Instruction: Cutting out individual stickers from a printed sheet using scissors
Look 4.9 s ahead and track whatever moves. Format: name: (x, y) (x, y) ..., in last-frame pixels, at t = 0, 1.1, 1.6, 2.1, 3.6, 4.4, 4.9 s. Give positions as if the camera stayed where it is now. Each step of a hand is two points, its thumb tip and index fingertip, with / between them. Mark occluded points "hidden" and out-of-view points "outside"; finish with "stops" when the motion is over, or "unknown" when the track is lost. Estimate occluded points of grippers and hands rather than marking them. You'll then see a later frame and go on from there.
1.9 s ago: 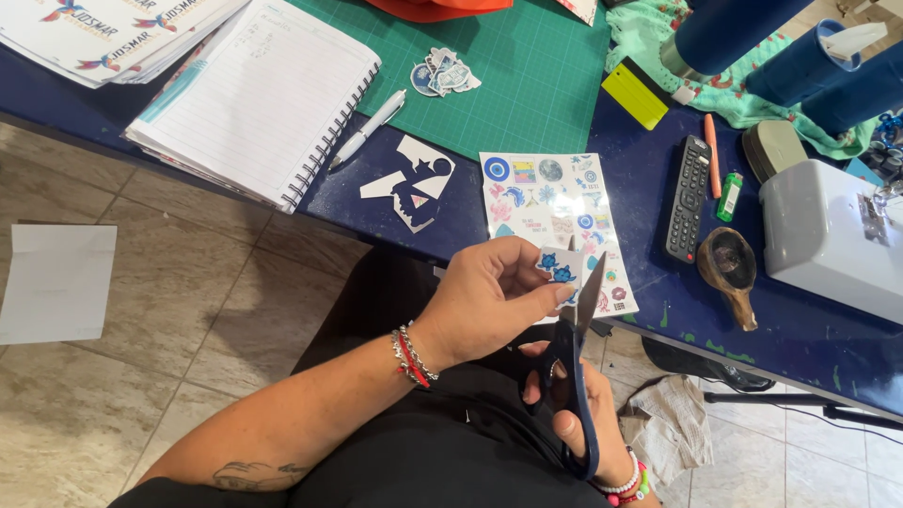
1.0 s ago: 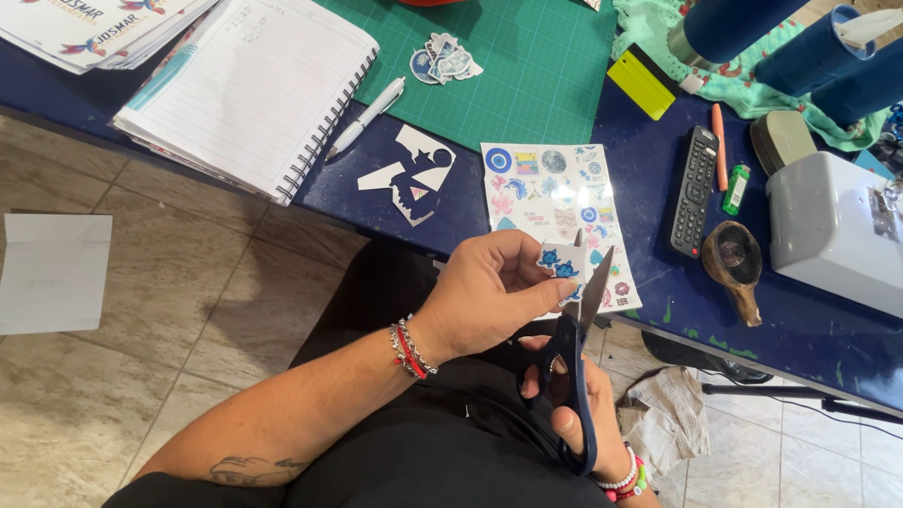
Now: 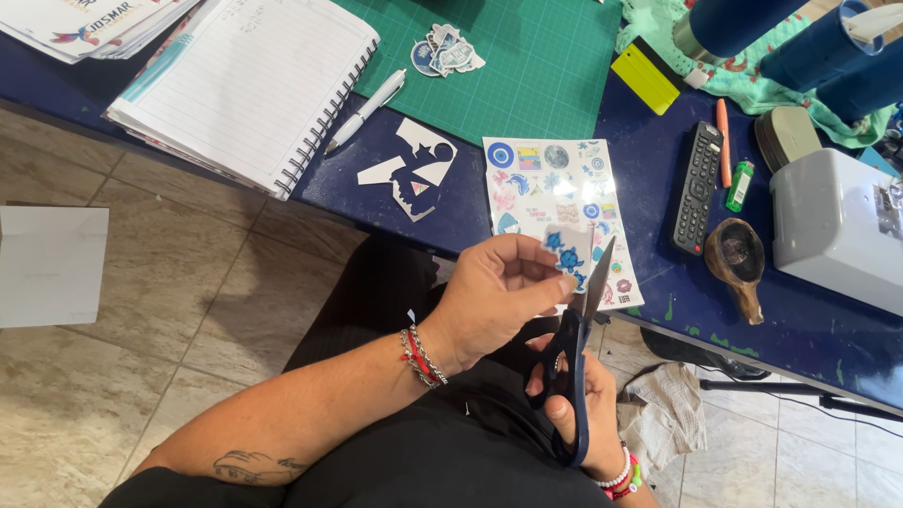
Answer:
blue turtles sticker: (569, 258) (564, 260) (571, 262) (584, 270) (587, 284) (576, 275) (575, 281)
left hand: (572, 284)/(556, 268) (554, 262)/(554, 255) (560, 276)/(558, 270) (569, 291)/(566, 277) (577, 289)/(544, 293) (569, 273)/(559, 269) (580, 294)/(556, 309)
right hand: (553, 402)/(533, 351) (543, 412)/(527, 372) (552, 410)/(521, 351) (555, 406)/(532, 348) (567, 409)/(538, 344) (555, 404)/(535, 355) (563, 410)/(536, 344)

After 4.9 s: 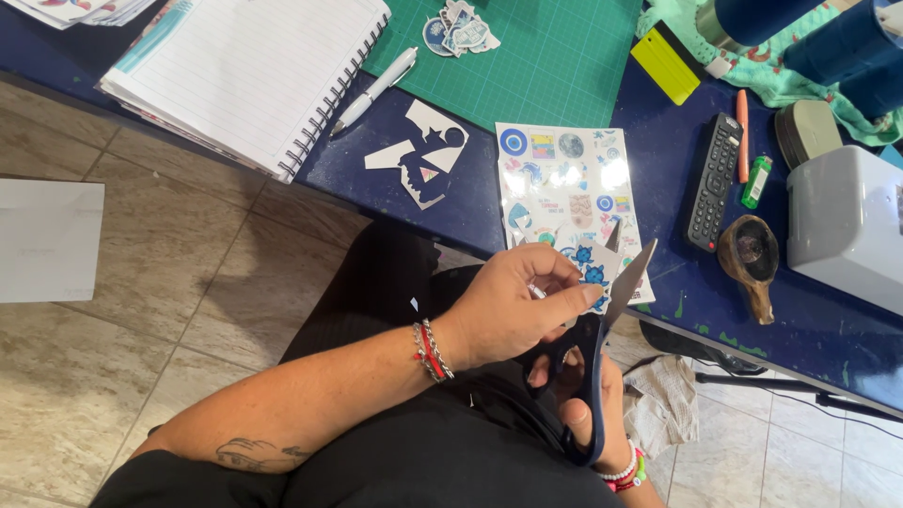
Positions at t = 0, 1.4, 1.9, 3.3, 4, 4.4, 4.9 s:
dark blue-handled scissors: (591, 333) (578, 335) (571, 336) (584, 335) stops
left hand: (597, 289)/(570, 304) (579, 266)/(574, 275) (577, 268)/(568, 277) (595, 290)/(577, 297) (598, 296)/(576, 303) (590, 286)/(575, 292) (585, 282)/(574, 289)
right hand: (575, 408)/(545, 337) (564, 411)/(540, 361) (565, 417)/(527, 354) (569, 408)/(539, 340) (566, 403)/(541, 344) (564, 401)/(546, 358) (570, 407)/(536, 336)

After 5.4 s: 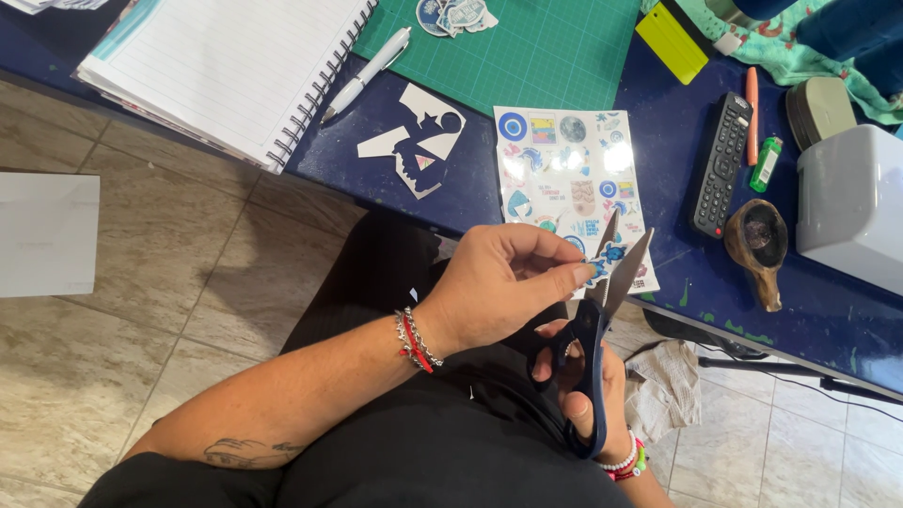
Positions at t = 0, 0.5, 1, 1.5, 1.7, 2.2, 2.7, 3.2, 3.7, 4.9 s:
dark blue-handled scissors: (588, 325) (588, 333) (584, 345) (589, 331) (594, 327) (600, 331) (594, 339) (591, 340) (592, 344) (591, 329)
blue turtles sticker: (604, 262) (598, 268) (581, 274) (598, 278) (605, 277) (615, 284) (603, 297) (606, 295) (607, 302) (593, 287)
left hand: (587, 272)/(578, 274) (583, 271)/(581, 266) (581, 262)/(578, 272) (585, 277)/(575, 280) (593, 285)/(588, 280) (606, 295)/(596, 296) (613, 267)/(602, 273) (606, 272)/(598, 277) (604, 281)/(598, 284) (603, 272)/(594, 260)
right hand: (578, 405)/(542, 336) (582, 414)/(546, 352) (583, 422)/(548, 364) (587, 412)/(537, 339) (587, 408)/(542, 334) (585, 405)/(554, 333) (585, 413)/(543, 342) stops

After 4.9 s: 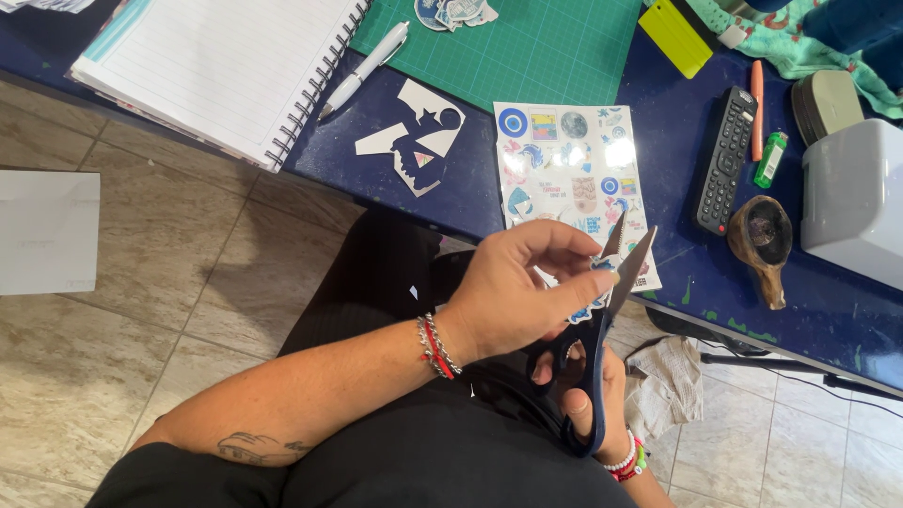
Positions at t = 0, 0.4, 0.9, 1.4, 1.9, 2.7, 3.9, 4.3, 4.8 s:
dark blue-handled scissors: (593, 330) (587, 325) (582, 325) (582, 327) (588, 324) (587, 326) (665, 299) (603, 315) (589, 301)
blue turtles sticker: (595, 289) (593, 266) (563, 254) (569, 266) (592, 268) (567, 254) (495, 9) stops
sticker piece with blue round emblem and 11:11: (574, 242) (574, 242) (574, 242) (574, 242) (574, 242) (574, 242) (588, 242) (581, 171) (607, 94)
left hand: (606, 273)/(597, 260) (594, 270)/(597, 256) (587, 252)/(582, 249) (585, 267)/(579, 260) (593, 275)/(580, 270) (580, 255)/(566, 239) (580, 271)/(611, 207) (589, 178)/(603, 145) (587, 132)/(608, 56)
right hand: (577, 399)/(546, 337) (573, 397)/(564, 360) (566, 399)/(545, 351) (574, 404)/(535, 342) (578, 398)/(542, 337) (575, 396)/(549, 352) (638, 344)/(617, 307) (581, 362)/(570, 325) (578, 357)/(540, 313)

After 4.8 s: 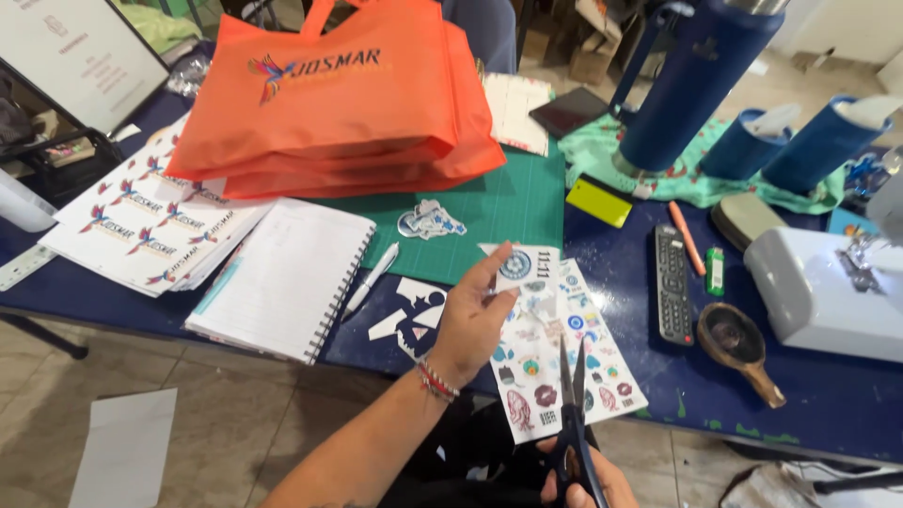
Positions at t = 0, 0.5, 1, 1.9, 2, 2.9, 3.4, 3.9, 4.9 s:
dark blue-handled scissors: (573, 426) (568, 407) (583, 408) (589, 414) (589, 414) (591, 424) (586, 432) (585, 442) (607, 430)
sticker piece with blue round emblem and 11:11: (521, 265) (539, 312) (555, 355) (564, 367) (564, 369) (563, 367) (558, 365) (550, 362) (590, 383)
left hand: (514, 293)/(512, 244) (531, 339)/(528, 296) (555, 391)/(543, 354) (561, 403)/(549, 369) (562, 406)/(549, 375) (552, 400)/(545, 365) (545, 394)/(547, 365) (535, 384)/(547, 358) (578, 418)/(579, 390)
right hand: (569, 483)/(540, 447) (567, 477)/(539, 450) (581, 477)/(545, 417) (582, 488)/(565, 455) (581, 489)/(564, 456) (593, 501)/(548, 440) outside/(548, 454) outside/(554, 465) (592, 498)/(590, 481)

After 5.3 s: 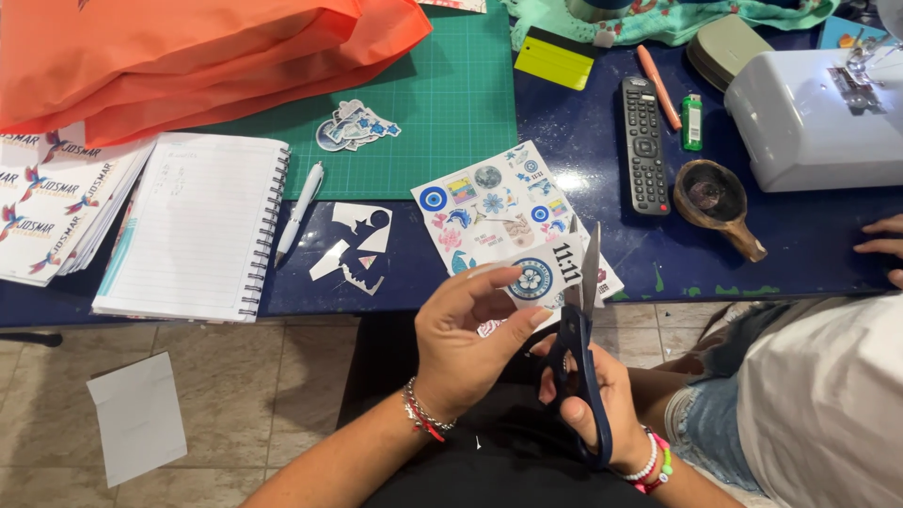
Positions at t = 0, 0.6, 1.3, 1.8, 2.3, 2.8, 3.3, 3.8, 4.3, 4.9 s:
sticker piece with blue round emblem and 11:11: (539, 275) (518, 265) (518, 268) (519, 270) (535, 277) (534, 278) (520, 267) (524, 280) (548, 289) (532, 284)
left hand: (539, 315)/(519, 276) (505, 287)/(513, 253) (508, 294)/(515, 260) (511, 294)/(515, 260) (535, 305)/(523, 276) (530, 305)/(520, 273) (507, 294)/(514, 257) (514, 305)/(519, 272) (547, 323)/(532, 292) (528, 305)/(520, 275)

